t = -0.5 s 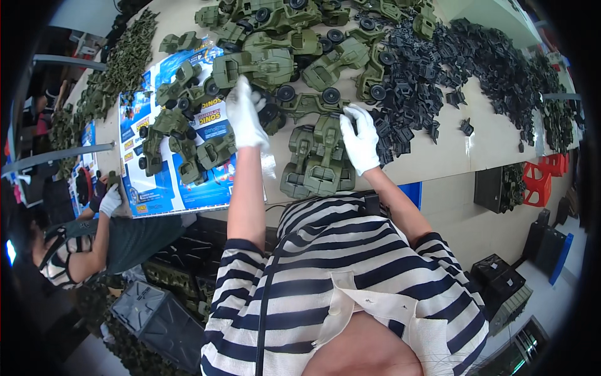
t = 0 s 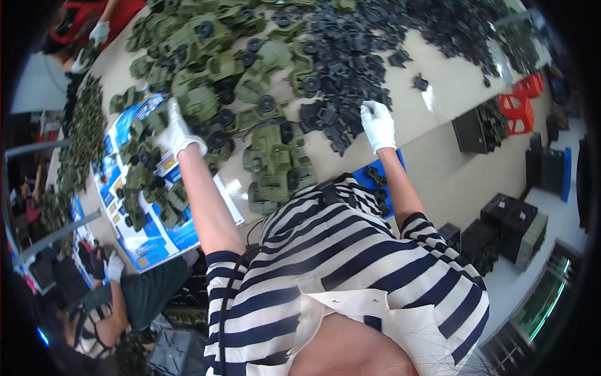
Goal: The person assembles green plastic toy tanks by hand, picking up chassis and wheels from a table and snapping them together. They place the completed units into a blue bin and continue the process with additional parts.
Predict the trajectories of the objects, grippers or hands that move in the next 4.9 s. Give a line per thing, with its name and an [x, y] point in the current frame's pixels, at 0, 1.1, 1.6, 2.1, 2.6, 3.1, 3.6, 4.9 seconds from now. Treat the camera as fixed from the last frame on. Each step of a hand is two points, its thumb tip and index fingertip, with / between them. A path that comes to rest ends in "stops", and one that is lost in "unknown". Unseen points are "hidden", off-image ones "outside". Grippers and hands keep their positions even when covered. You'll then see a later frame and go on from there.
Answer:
green toy vehicle with black wheels: [196, 105] [282, 148] [298, 176] [295, 177] [293, 176] [294, 172] [285, 171] [280, 150]
green toy vehicle with black wheels: [263, 70] [263, 70] [263, 70] [263, 70] [263, 70] [263, 70] [263, 70] [266, 57]
small black plastic part: hidden [357, 132] [311, 119] [312, 113] [309, 113] [304, 109] [296, 111] hidden
left hand: [169, 103]/[161, 127] [254, 156]/[258, 153] [311, 178]/[303, 143] [319, 171]/[307, 139] [320, 167]/[306, 139] [320, 156]/[306, 130] [318, 153]/[288, 132] [272, 72]/[246, 46]
right hand: [365, 108]/[366, 105] [360, 135]/[366, 126] [330, 124]/[315, 111] [327, 116]/[311, 106] [329, 122]/[312, 111] [316, 103]/[300, 105] [308, 106]/[295, 110] [282, 117]/[282, 106]

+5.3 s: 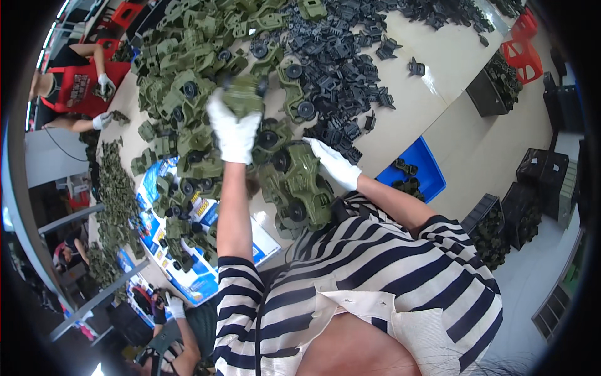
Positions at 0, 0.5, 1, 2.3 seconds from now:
green toy vehicle with black wheels: [243, 102] [244, 200] [282, 200] [284, 201]
left hand: [254, 107]/[222, 90] [221, 199]/[227, 188] [272, 196]/[284, 186] [274, 204]/[276, 195]
right hand: [312, 144]/[305, 139] [325, 143]/[320, 142] [349, 144]/[358, 126] [375, 125]/[389, 127]

